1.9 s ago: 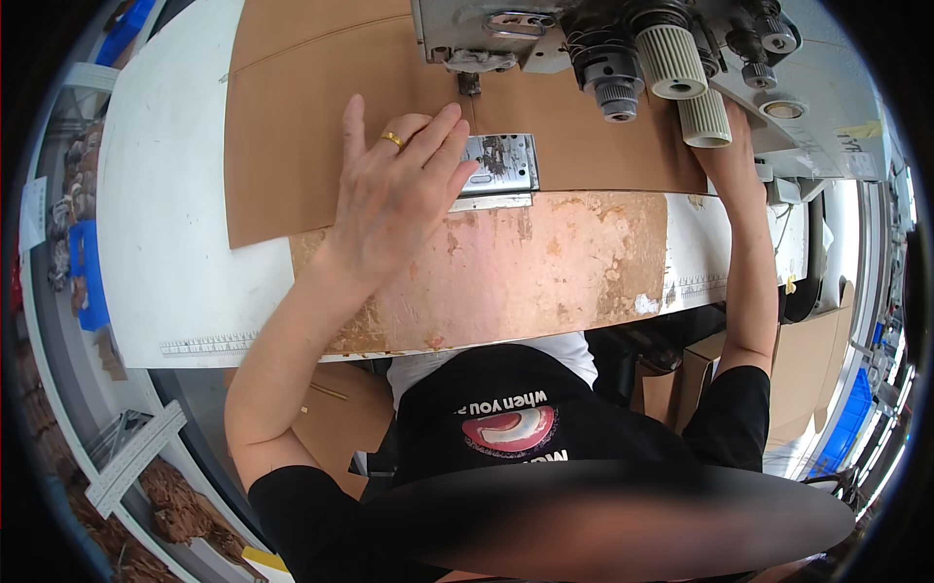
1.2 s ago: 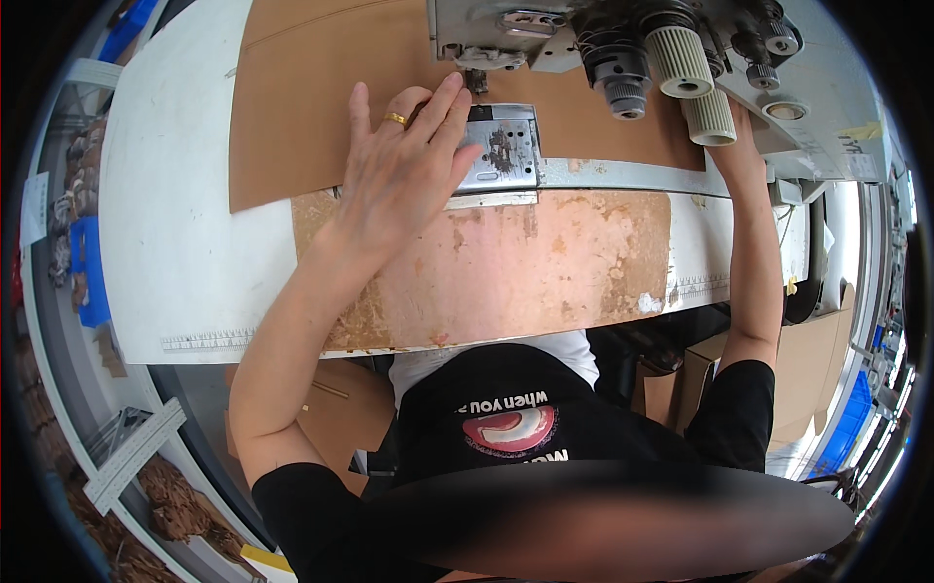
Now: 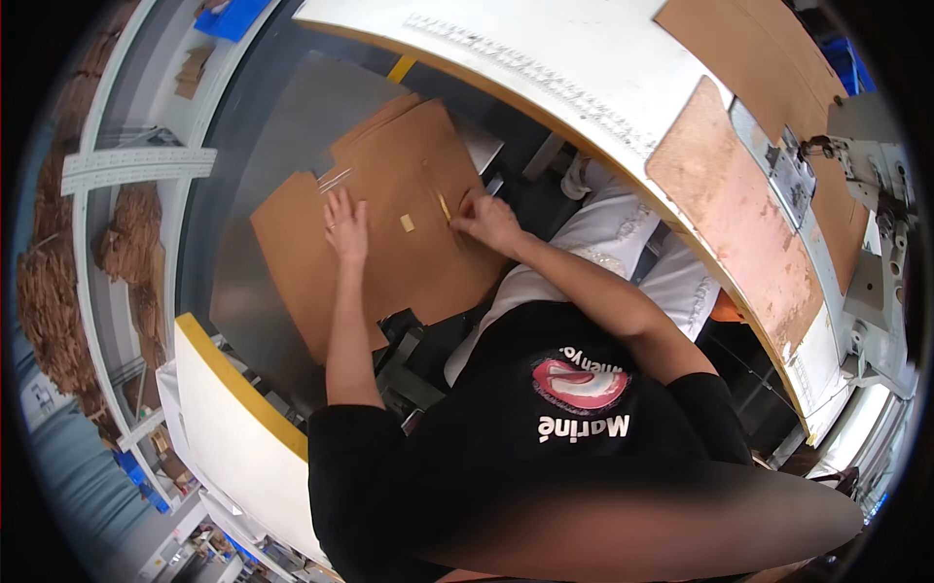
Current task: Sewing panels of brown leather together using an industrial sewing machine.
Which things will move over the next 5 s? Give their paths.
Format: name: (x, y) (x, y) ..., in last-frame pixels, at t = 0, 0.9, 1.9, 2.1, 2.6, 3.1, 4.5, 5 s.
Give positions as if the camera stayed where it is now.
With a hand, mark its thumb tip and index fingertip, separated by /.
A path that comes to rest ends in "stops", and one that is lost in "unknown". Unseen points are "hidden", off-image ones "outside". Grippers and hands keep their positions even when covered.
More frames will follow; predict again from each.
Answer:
brown leather panel with zipper: (382, 226) (368, 248) (739, 230) (750, 233) (760, 238) (761, 238) (759, 235) (767, 231)
left hand: (361, 201)/(339, 189) (318, 171)/(335, 175) (771, 138)/(765, 129) (788, 149)/(774, 132) (786, 138)/(770, 119) (790, 139)/(778, 124) (790, 135)/(778, 117) (787, 134)/(781, 108)
right hand: (455, 238)/(465, 216) (436, 253)/(442, 248) (838, 282)/(828, 281) (843, 282)/(844, 282) (851, 266)/(853, 278) (851, 265)/(853, 276) (851, 261)/(854, 266) (852, 274)/(861, 273)

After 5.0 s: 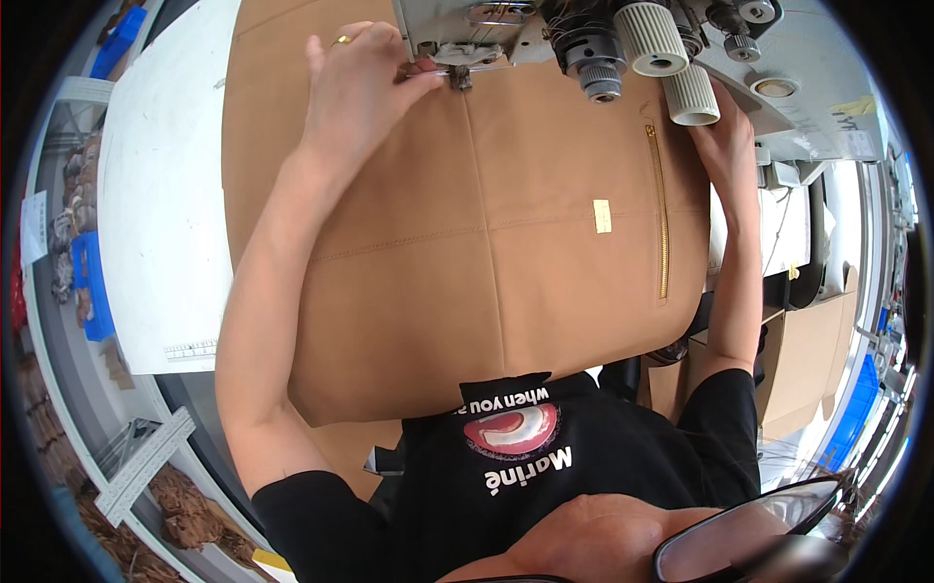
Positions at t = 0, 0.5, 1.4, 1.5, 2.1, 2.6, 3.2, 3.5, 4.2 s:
brown leather panel with zipper: (486, 229) (484, 225) (479, 207) (480, 204) (479, 195) (476, 175) (475, 149) (472, 136) (468, 113)
left hand: (431, 80)/(402, 63) (443, 168)/(432, 110) (457, 202)/(460, 150) (460, 216)/(466, 163) unknown
right hand: (680, 97)/(693, 79) (685, 142)/(678, 123) (683, 176)/(678, 156) (682, 185)/(677, 165) (691, 189)/(682, 169) (691, 172)/(683, 152) (693, 147)/(687, 130) (693, 136)/(684, 119) (691, 109)/(682, 95)

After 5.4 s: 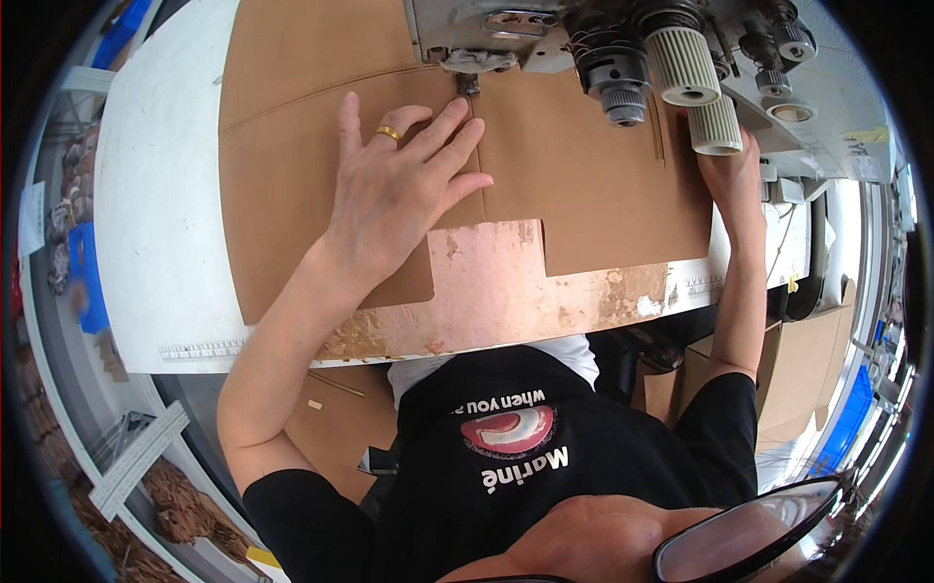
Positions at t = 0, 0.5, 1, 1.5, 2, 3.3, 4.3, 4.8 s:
brown leather panel with zipper: (470, 99) (446, 90) (424, 85) (412, 81) (404, 78) (380, 52) (319, 39) (319, 39)
brown leather panel with zipper: (336, 417) (336, 417) (336, 417) (336, 417) (336, 417) (336, 417) (311, 406) (298, 454)
left hand: (472, 180)/(473, 126) (469, 181)/(470, 134) (461, 164)/(471, 129) (457, 170)/(470, 132) (457, 161)/(464, 124) (469, 135)/(454, 80) (275, 362)/(257, 359) (249, 417)/(244, 403)
right hand: (700, 122)/(691, 113) (697, 103)/(687, 98) (695, 104)/(689, 93) (697, 115)/(686, 105) (694, 99)/(684, 91) (685, 85)/(686, 75) (344, 346)/(350, 344) (299, 458)/(296, 451)

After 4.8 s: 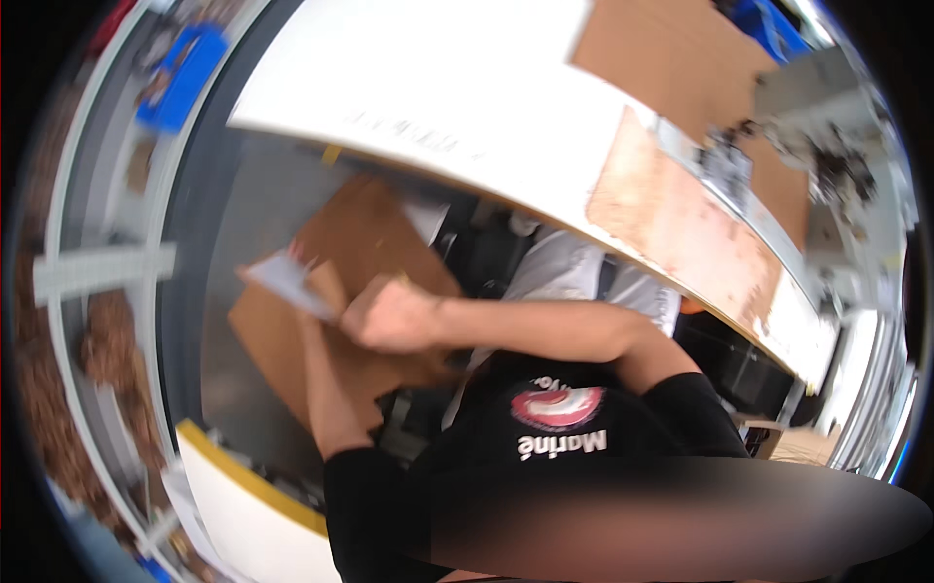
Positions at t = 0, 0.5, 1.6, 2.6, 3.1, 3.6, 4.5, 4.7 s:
brown leather panel with zipper: (343, 313) (403, 220) (720, 262) (731, 256) stops
left hand: (312, 248)/(316, 234) (255, 189)/(253, 181) (741, 169)/(728, 156) (741, 151)/(731, 127) stops
right hand: (382, 308)/(386, 299) (521, 257)/(520, 224) (809, 285)/(808, 283) (816, 271)/(814, 272) stops

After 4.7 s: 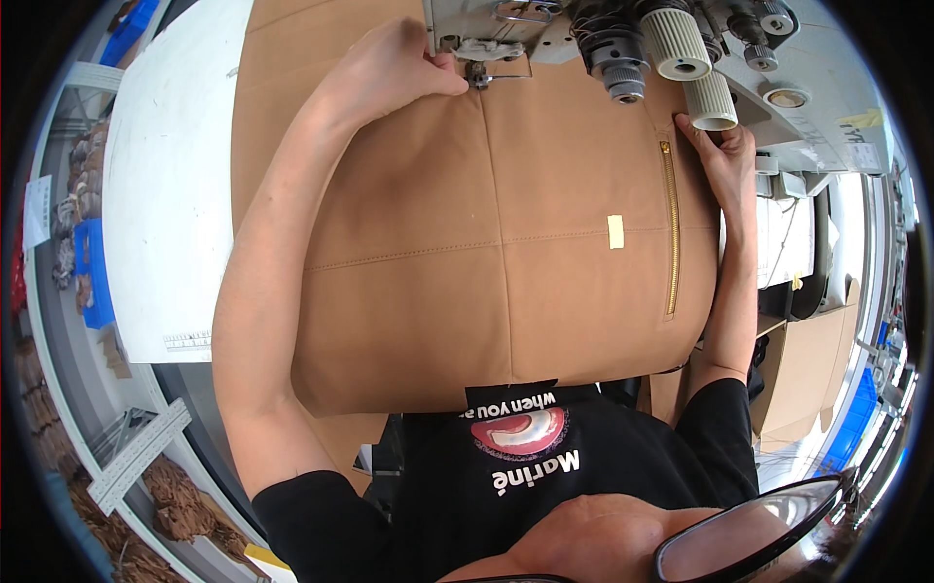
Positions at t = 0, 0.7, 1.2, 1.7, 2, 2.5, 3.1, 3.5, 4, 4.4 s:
brown leather panel with zipper: (502, 240) (502, 239) (499, 237) (499, 228) (494, 229) (495, 216) (493, 204) (493, 202) (491, 193) (493, 178)
left hand: (454, 78)/(411, 72) (451, 84)/(433, 74) (451, 71)/(416, 73) (453, 102)/(431, 76) (471, 184)/(457, 121) (474, 205)/(472, 144) (464, 197)/(468, 136) (463, 228)/(474, 175) (461, 217)/(474, 162) (462, 206)/(476, 159)
right hand: (681, 116)/(682, 109) (682, 114)/(682, 109) (679, 111)/(681, 113) (698, 157)/(705, 124) (693, 187)/(688, 162) (697, 190)/(691, 168) (699, 185)/(693, 163) (696, 206)/(689, 184) (700, 196)/(693, 176) (702, 185)/(693, 163)

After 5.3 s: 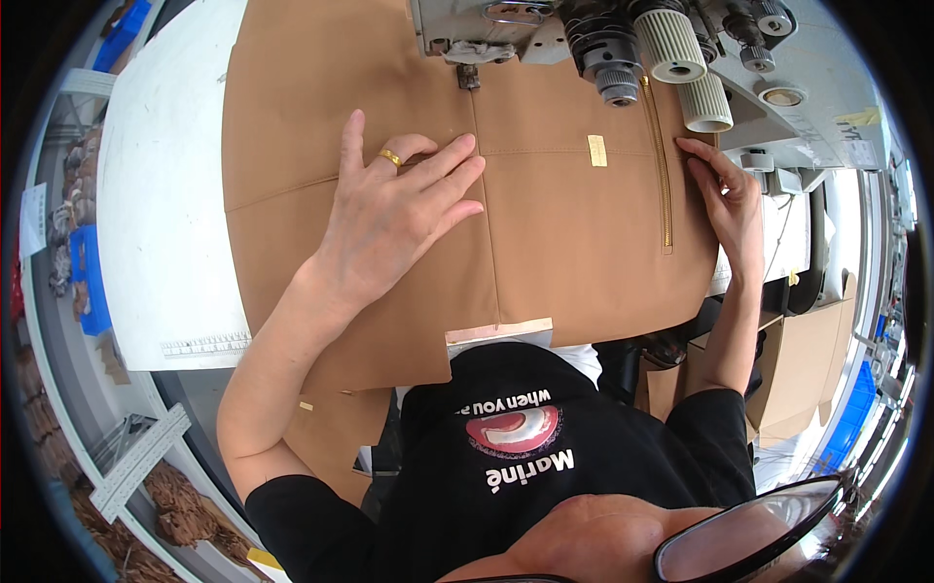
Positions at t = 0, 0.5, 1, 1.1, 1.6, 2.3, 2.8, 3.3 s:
brown leather panel with zipper: (483, 156) (480, 139) (476, 123) (477, 120) (475, 107) (473, 96) (473, 93) (467, 91)
left hand: (461, 205)/(475, 161) (467, 213)/(466, 152) (469, 205)/(465, 143) (469, 201)/(465, 140) (467, 187)/(467, 132) (469, 175)/(467, 119) (470, 194)/(465, 126) (465, 176)/(469, 131)
right hand: (695, 163)/(683, 141) (694, 147)/(683, 126) (692, 131)/(680, 111) (693, 127)/(680, 106) (694, 111)/(682, 93) (687, 90)/(677, 70) (692, 129)/(681, 109) (693, 113)/(681, 98)

